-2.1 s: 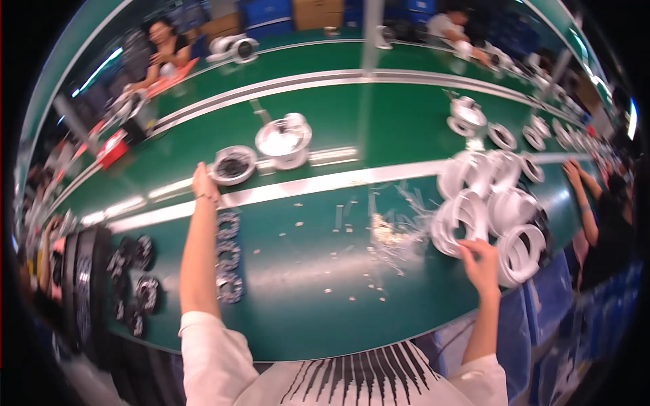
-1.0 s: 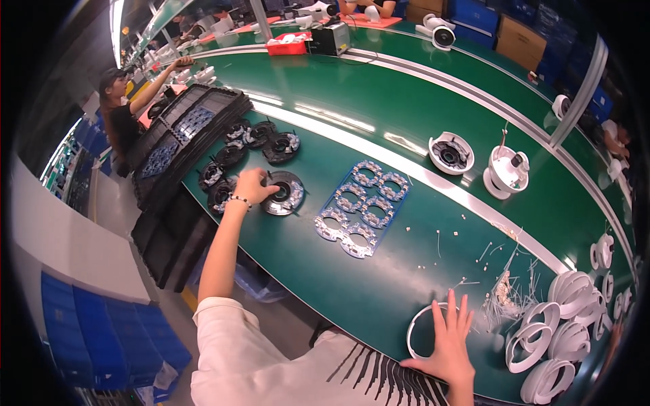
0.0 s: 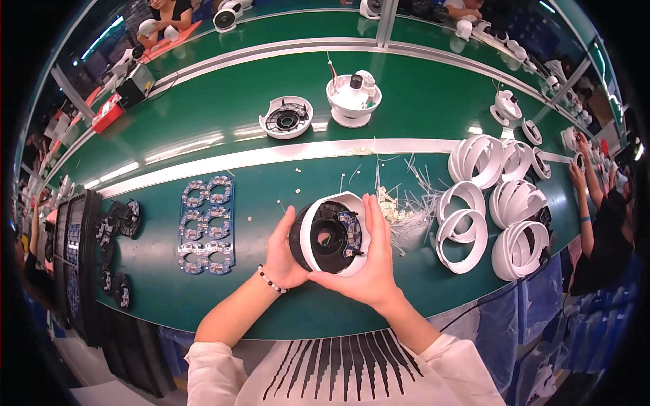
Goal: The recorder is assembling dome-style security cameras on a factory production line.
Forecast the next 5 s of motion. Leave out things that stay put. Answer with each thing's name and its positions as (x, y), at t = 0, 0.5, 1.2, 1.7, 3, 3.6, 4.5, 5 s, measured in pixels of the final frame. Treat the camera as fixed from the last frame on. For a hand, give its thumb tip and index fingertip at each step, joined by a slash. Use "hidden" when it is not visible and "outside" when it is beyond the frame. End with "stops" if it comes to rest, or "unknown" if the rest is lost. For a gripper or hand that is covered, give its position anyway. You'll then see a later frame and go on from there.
white plastic housing ring: (335, 235) (364, 229) (394, 199) (307, 267) (299, 286) (339, 286) (357, 302) (320, 149)
black disc with circuit board: (326, 238) (344, 231) (358, 219) (329, 248) (318, 266) (351, 277) (366, 298) (319, 151)
left hand: (290, 205)/(334, 208) (309, 203)/(348, 207) (318, 191)/(358, 193) (328, 203)/(360, 198) (315, 217)/(337, 217) (359, 239)/(359, 226) (390, 258)/(387, 249) (301, 124)/(315, 137)
right hand: (315, 274)/(377, 196) (321, 275)/(380, 199) (358, 271)/(394, 173) (331, 251)/(366, 184) (368, 259)/(361, 256) (388, 225)/(384, 224) (400, 235)/(403, 246) (479, 242)/(497, 226)

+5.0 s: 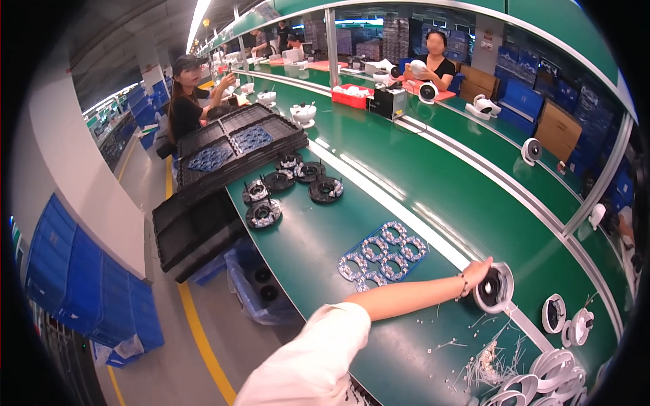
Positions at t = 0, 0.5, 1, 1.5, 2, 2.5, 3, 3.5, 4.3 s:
white plastic housing ring: (494, 287) (492, 242) (559, 300) stops
black disc with circuit board: (491, 287) (492, 243) (558, 301) stops
white plastic housing ring: (506, 400) (506, 400) (509, 400) (480, 388) (422, 363) (424, 382) (427, 387) (480, 344) (464, 342)
black disc with circuit board: (264, 214) (264, 214) (264, 214) (269, 211) (303, 233) (314, 225) (429, 264) (466, 335) (459, 339)
left hand: (489, 258)/(487, 273) (483, 223)/(471, 227) (421, 285)/(432, 262) (276, 220)/(267, 207) (298, 215)/(286, 210) (315, 213)/(309, 209) (427, 248)/(426, 244) (448, 333)/(459, 316) (449, 308)/(465, 329)
right hand: outside outside outside outside/(459, 403) (398, 380)/(412, 368) (401, 375)/(451, 345) (405, 396)/(457, 362) (436, 359)/(502, 342) (418, 356)/(489, 337)

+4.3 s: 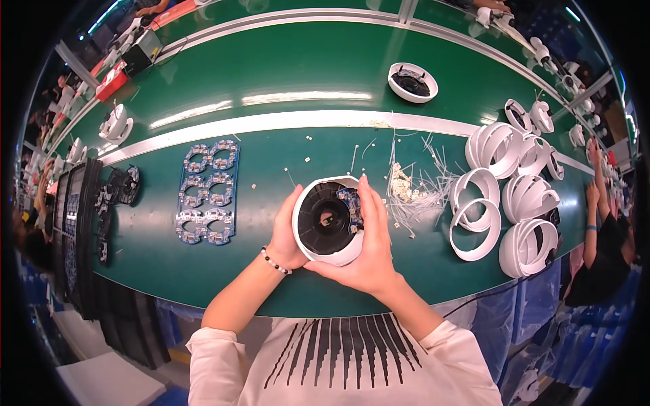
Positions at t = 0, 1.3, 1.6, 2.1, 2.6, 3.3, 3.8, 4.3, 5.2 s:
white plastic housing ring: (330, 221) (327, 83) (434, 84) stops
black disc with circuit board: (328, 217) (323, 85) (433, 85) stops
white plastic housing ring: (475, 229) (475, 229) (475, 235) (350, 271) (334, 270) (332, 223) (318, 235) (323, 236) (353, 84)
black disc with circuit board: (127, 186) (127, 186) (127, 186) (143, 178) (195, 167) (322, 222) (318, 232) (322, 233) (352, 85)
left hand: (295, 184)/(339, 187) (331, 77)/(332, 79) (198, 118)/(192, 106) (137, 185)/(124, 190) (174, 170)/(171, 158) (280, 199)/(327, 194) (276, 203)/(323, 199) (286, 229)/(328, 200) (232, 94)/(229, 87)
right hand: (312, 261)/(368, 181) (495, 239)/(504, 218) (499, 215)/(505, 208) (394, 261)/(392, 239) (341, 307)/(330, 241) (307, 270)/(369, 183) (303, 277)/(345, 197) (298, 275)/(365, 199) (469, 228)/(476, 225)

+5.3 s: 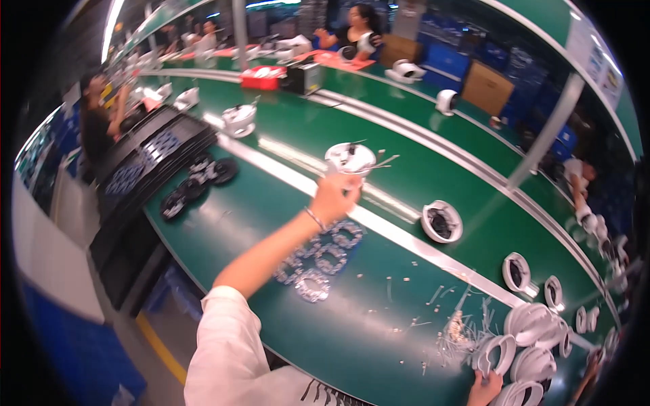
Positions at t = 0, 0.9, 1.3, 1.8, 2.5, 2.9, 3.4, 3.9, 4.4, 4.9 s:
white plastic housing ring: (496, 356) (492, 352) (429, 384) (450, 367) (419, 355) (413, 358) (408, 358) (413, 356) (413, 351) (418, 350)
black disc with circuit board: (223, 171) (248, 209) (294, 208) (408, 321) (395, 351) (403, 355) (401, 356) (406, 353) (406, 350) (411, 349)
left hand: (355, 183)/(357, 179) (240, 207)/(231, 199) (272, 205)/(273, 196) (386, 332)/(381, 296) (375, 323)/(401, 330) (370, 334)/(404, 325) (373, 330)/(402, 326) (376, 325)/(399, 316) (375, 323)/(400, 319) (380, 323)/(408, 321)
right hand: (482, 373)/(488, 374) (485, 372)/(489, 371) (385, 395)/(402, 384) (419, 391)/(473, 354) (372, 384)/(452, 340) (374, 389)/(442, 339) (374, 390)/(432, 335) (383, 386)/(431, 336) (379, 382)/(432, 330) (382, 376)/(432, 328)

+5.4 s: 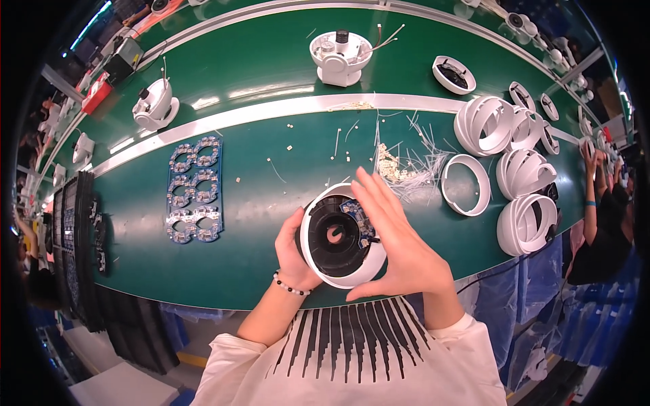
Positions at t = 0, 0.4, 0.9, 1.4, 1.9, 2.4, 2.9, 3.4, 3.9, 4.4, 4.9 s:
white plastic housing ring: (343, 235) (343, 232) (350, 227) (360, 242) (415, 239) (392, 248) (365, 137) (319, 62) stops
black disc with circuit board: (337, 234) (339, 231) (348, 227) (358, 240) (414, 237) (389, 258) (362, 137) (319, 64) stops
white plastic housing ring: (465, 185) (465, 185) (465, 185) (465, 185) (465, 185) (465, 185) (465, 185) (471, 185) (406, 224) (352, 257) (360, 249)
black disc with circuit board: (102, 262) (102, 262) (102, 262) (102, 262) (102, 262) (102, 262) (102, 262) (102, 262) (101, 263) (114, 263) (126, 254)
left hand: (292, 211)/(329, 200) (297, 205)/(334, 197) (283, 217)/(335, 201) (288, 208)/(344, 204) (294, 238)/(339, 205) (295, 197)/(322, 201) (306, 129)/(323, 137) (322, 97)/(310, 90) (115, 246)/(100, 245) (129, 256)/(131, 263) (131, 253)/(106, 260)
right hand: (352, 298)/(356, 185) (332, 287)/(354, 193) (320, 281)/(368, 184) (331, 287)/(373, 189) (318, 279)/(381, 205) (356, 276)/(354, 262) (429, 248)/(454, 222) (467, 215)/(470, 211) (393, 264)/(401, 259) (339, 280)/(341, 272) (350, 277)/(369, 231)

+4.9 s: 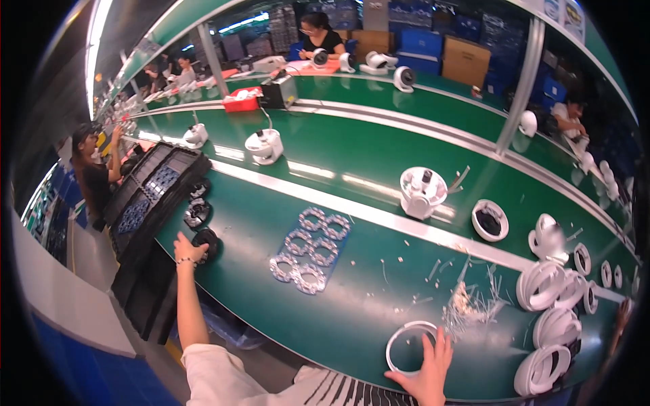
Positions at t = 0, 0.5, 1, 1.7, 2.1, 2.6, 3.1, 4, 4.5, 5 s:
white plastic housing ring: (414, 349) (423, 353) (441, 318) (418, 326) (404, 330) (406, 327) (405, 321) (450, 315) (455, 209) (464, 208)
black disc with circuit board: (203, 245) (192, 222) (418, 305) (405, 333) (399, 327) (407, 328) (404, 321) (452, 316) (453, 211) (462, 209)
white plastic housing ring: (543, 285) (543, 285) (543, 285) (543, 285) (543, 285) (543, 285) (543, 285) (543, 285) (544, 285) (554, 302)
left hand: (206, 247)/(179, 233) (186, 221)/(181, 221) (401, 313)/(399, 299) (373, 338)/(410, 316) (375, 300)/(404, 304) (368, 296)/(415, 306) (389, 332)/(408, 301) (440, 278)/(452, 289) (441, 194)/(427, 183) (204, 206)/(198, 195)
right hand: (394, 367)/(426, 339) (402, 380)/(450, 327) (435, 341)/(462, 300) (397, 354)/(451, 308) (372, 360)/(440, 311) (376, 354)/(442, 309) (368, 343)/(439, 306) (462, 335)/(482, 311) (527, 300)/(532, 296) (523, 326)/(533, 322)

